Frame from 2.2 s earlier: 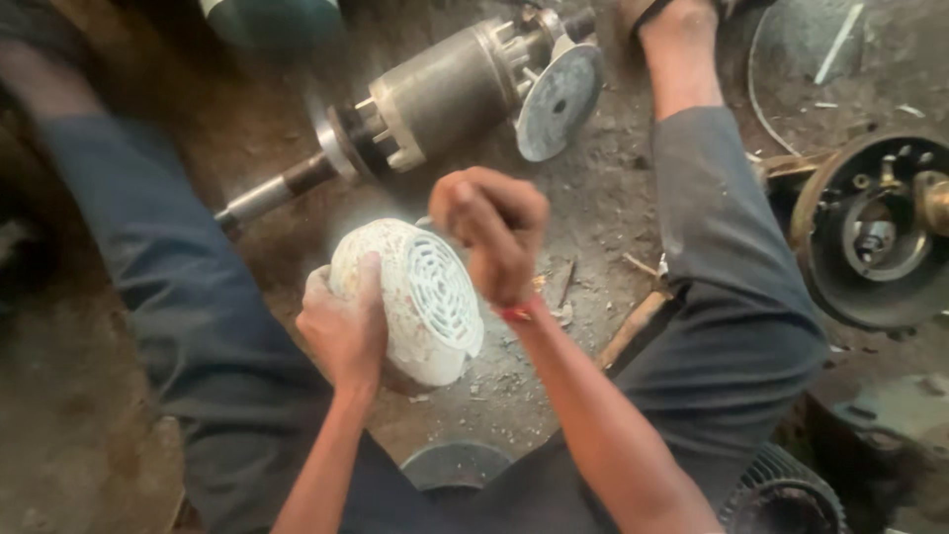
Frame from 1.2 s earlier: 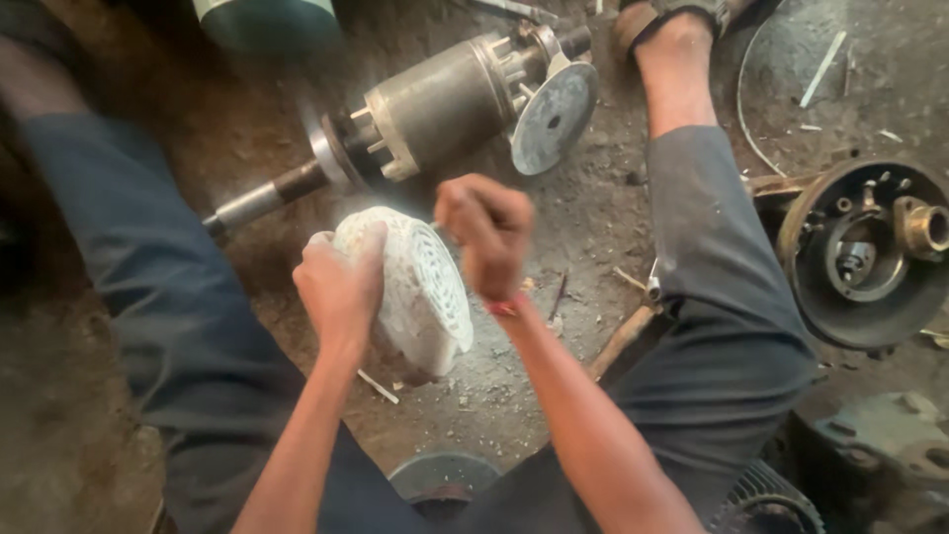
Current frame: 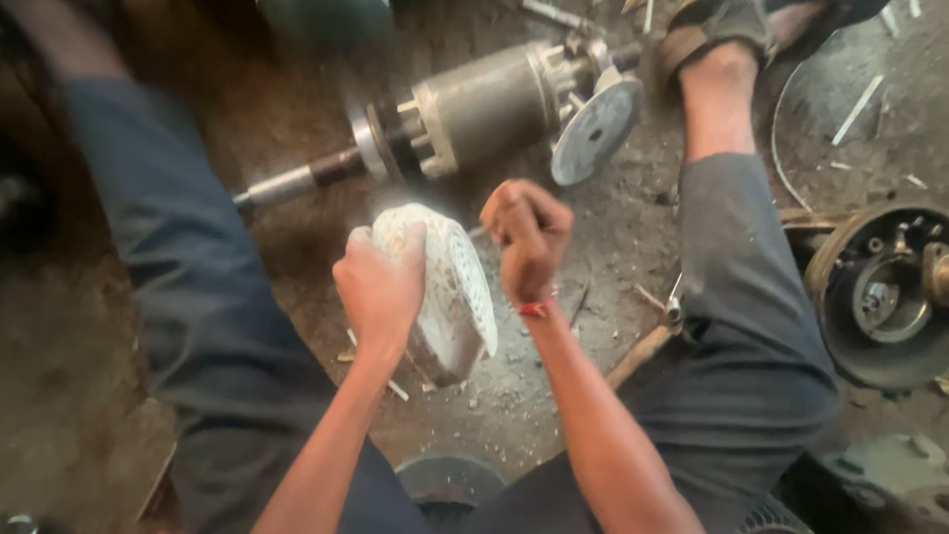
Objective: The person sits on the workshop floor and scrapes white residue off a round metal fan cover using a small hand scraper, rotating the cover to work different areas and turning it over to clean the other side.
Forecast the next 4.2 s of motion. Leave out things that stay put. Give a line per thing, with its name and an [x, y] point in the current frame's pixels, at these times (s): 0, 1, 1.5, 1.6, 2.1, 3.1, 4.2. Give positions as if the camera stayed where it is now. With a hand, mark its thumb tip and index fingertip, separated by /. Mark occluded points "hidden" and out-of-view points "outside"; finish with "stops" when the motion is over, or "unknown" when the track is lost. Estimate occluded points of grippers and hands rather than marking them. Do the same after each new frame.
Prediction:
thin metal hand scraper: [486, 228] [486, 229] [480, 247] [479, 236] [469, 241] [491, 241] [506, 240]
left hand: [420, 224]/[379, 237] [409, 232]/[368, 238] [414, 234]/[377, 244] [411, 235]/[374, 245] [408, 240]/[367, 245] [416, 253]/[377, 254] [415, 264]/[372, 260]
right hand: [511, 190]/[503, 228] [508, 196]/[502, 236] [496, 195]/[494, 238] [506, 195]/[500, 238] [489, 199]/[488, 242] [512, 196]/[500, 237] [516, 179]/[511, 228]

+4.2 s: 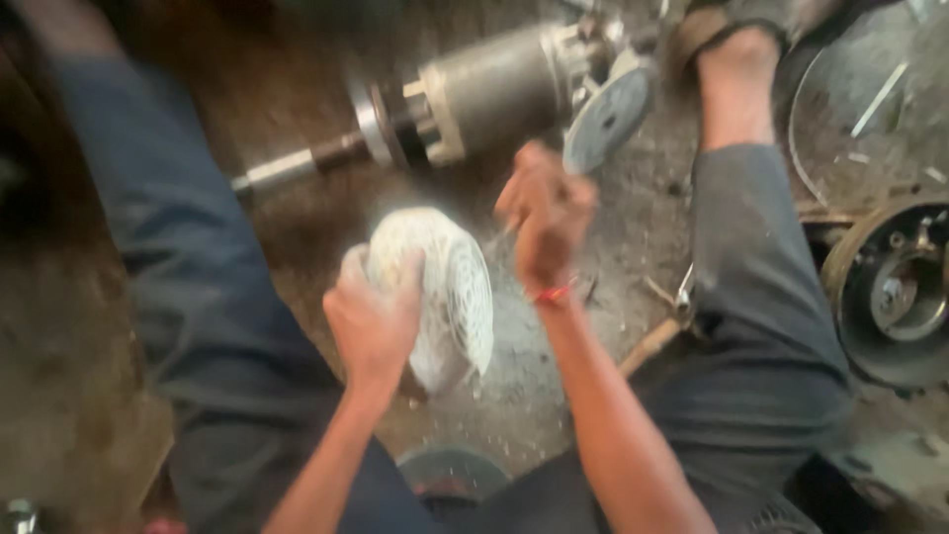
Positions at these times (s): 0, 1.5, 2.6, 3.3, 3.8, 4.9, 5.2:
thin metal hand scraper: [512, 225] [512, 258] [518, 268] [514, 286] [517, 269] [502, 291] [500, 293]
left hand: [415, 251]/[370, 246] [425, 264]/[387, 251] stops
right hand: [523, 161]/[517, 214] [544, 157]/[528, 202] [561, 173]/[543, 216] [560, 177]/[541, 219] [523, 196]/[519, 220] [530, 173]/[531, 199] [530, 173]/[530, 202]

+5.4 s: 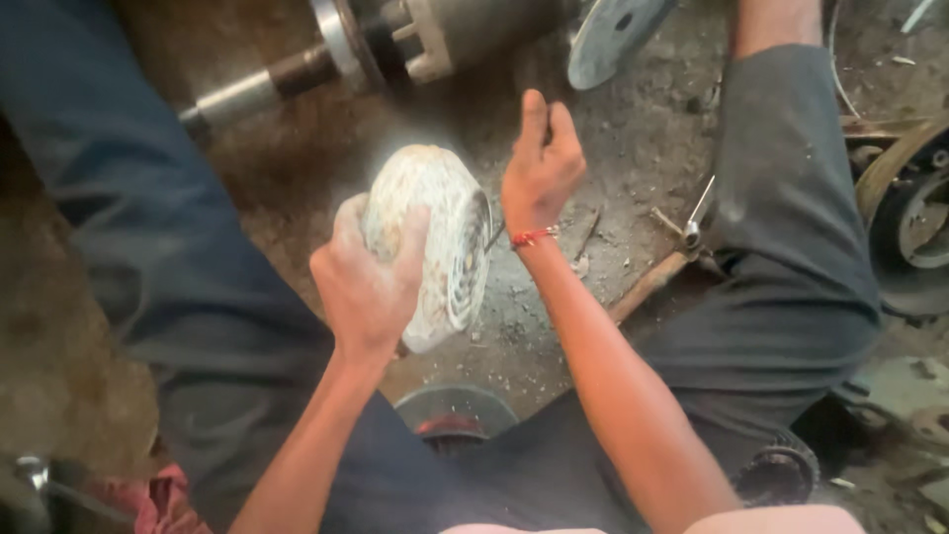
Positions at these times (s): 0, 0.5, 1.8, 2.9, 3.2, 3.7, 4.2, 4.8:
round white-crusted fan cover: [433, 246] [429, 243] [430, 216] [436, 206] [424, 214] [419, 212] [416, 212] [425, 207]
thin metal hand scraper: [504, 223] [532, 219] [519, 260] [524, 259] [530, 226] [537, 187] [522, 185] [517, 168]
left hand: [420, 207]/[377, 196] [415, 205]/[369, 193] [397, 129]/[353, 145] [403, 122]/[359, 143] [380, 131]/[338, 143] [376, 129]/[340, 143] [373, 130]/[335, 140] [393, 123]/[350, 135]
right hand: [546, 89]/[536, 130] [565, 92]/[550, 127] [563, 217]/[550, 266] [572, 215]/[575, 266] [526, 202]/[537, 240] [578, 81]/[568, 142] [547, 62]/[550, 122] [536, 99]/[538, 134]

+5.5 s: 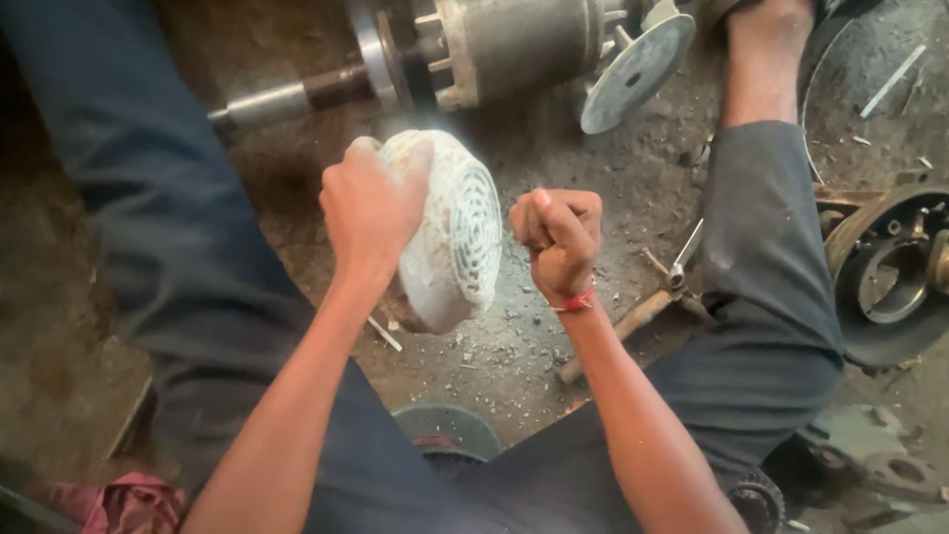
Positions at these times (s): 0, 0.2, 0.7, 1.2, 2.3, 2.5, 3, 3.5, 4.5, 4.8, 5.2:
round white-crusted fan cover: [442, 228] [451, 228] [449, 227] [457, 248] [457, 269] [481, 284] [451, 235] [409, 260] [438, 270] [450, 282] [465, 291]
thin metal hand scraper: [549, 235] [552, 244] [560, 266] hidden [617, 248] [648, 258] [659, 261] [647, 262] [655, 276] [624, 272] [614, 270]
left hand: [426, 146]/[383, 163] [437, 142]/[395, 167] [429, 147]/[387, 167] [448, 177]/[407, 183] [464, 246]/[406, 231] [508, 292]/[448, 273] [478, 271]/[442, 256] [422, 323]/[389, 292] [416, 283]/[416, 286] [441, 289]/[417, 271] [456, 276]/[428, 258]
right hand: [545, 196]/[554, 244] [554, 207]/[558, 256] [601, 218]/[587, 272] [536, 240]/[547, 288] [692, 191]/[659, 245] [740, 201]/[700, 255] [722, 189]/[694, 246] [696, 169]/[673, 229] [707, 180]/[675, 239] [657, 172]/[640, 232] [641, 184]/[627, 244]

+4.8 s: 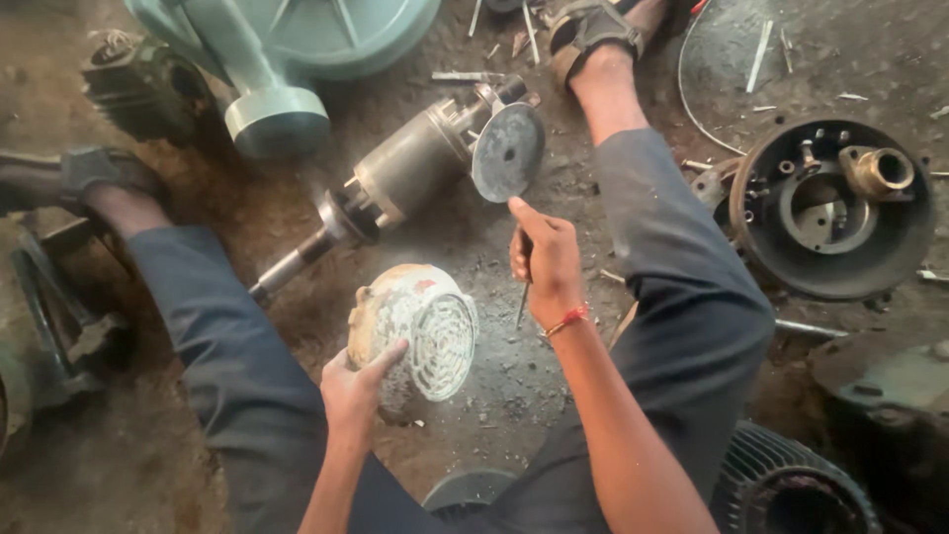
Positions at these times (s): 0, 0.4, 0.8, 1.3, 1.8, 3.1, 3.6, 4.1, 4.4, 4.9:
round white-crusted fan cover: [415, 335] [433, 341] [437, 337] [436, 336] [448, 386] [403, 350] [388, 349] [370, 351] [373, 352] [394, 344]
thin metal hand scraper: [528, 279] [503, 278] [488, 278] [503, 279] [527, 267] [516, 282] [487, 271] [462, 273] [446, 274] hidden
left hand: [402, 340]/[393, 336] [415, 328]/[401, 325] [418, 321]/[413, 320] [425, 300]/[414, 312] [446, 418]/[444, 405] [377, 371]/[376, 373] [348, 347]/[356, 341] [313, 352]/[308, 355] [328, 340]/[317, 353] [363, 320]/[346, 347]
right hand: [515, 199]/[524, 245] [489, 211]/[505, 256] [502, 201]/[505, 254] [497, 198]/[508, 251] [541, 183]/[539, 229] [507, 195]/[516, 247] [486, 194]/[489, 246] [462, 196]/[464, 253] [441, 204]/[449, 257] [407, 248]/[421, 301]

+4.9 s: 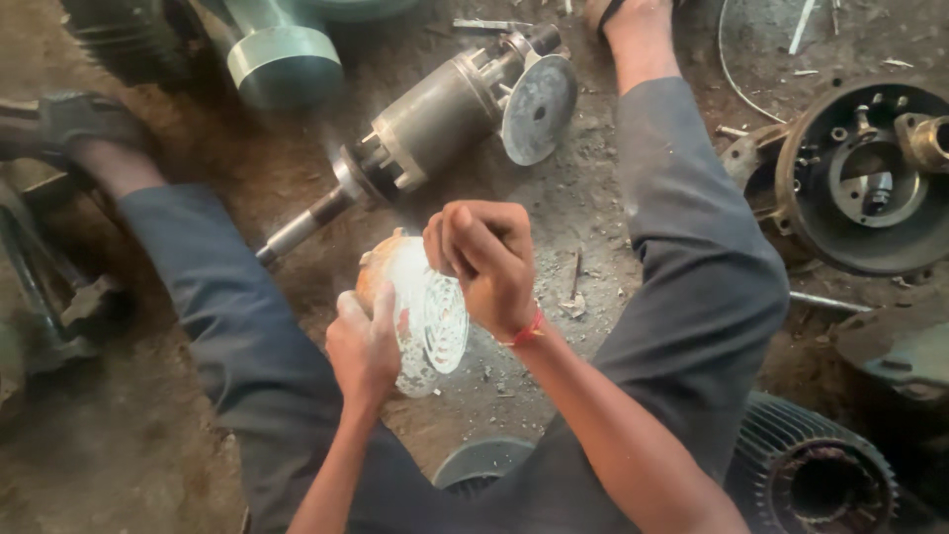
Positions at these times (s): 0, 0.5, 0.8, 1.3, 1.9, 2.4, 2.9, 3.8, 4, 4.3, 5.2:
left hand: [388, 286]/[368, 314] [386, 279]/[362, 307] [383, 277]/[358, 304] [389, 275]/[366, 304] [402, 272]/[375, 295] [393, 275]/[364, 298] [393, 269]/[368, 294] [394, 265]/[366, 290] [394, 267]/[365, 292] [393, 266]/[365, 292] [405, 261]/[371, 284]
right hand: [465, 210]/[471, 267] [412, 210]/[430, 257] [429, 205]/[443, 255] [422, 222]/[426, 254] [408, 236]/[426, 264] [413, 232]/[419, 255] [409, 232]/[432, 269] [407, 228]/[427, 263] [426, 228]/[444, 266] [430, 224]/[453, 263] [418, 225]/[426, 261]

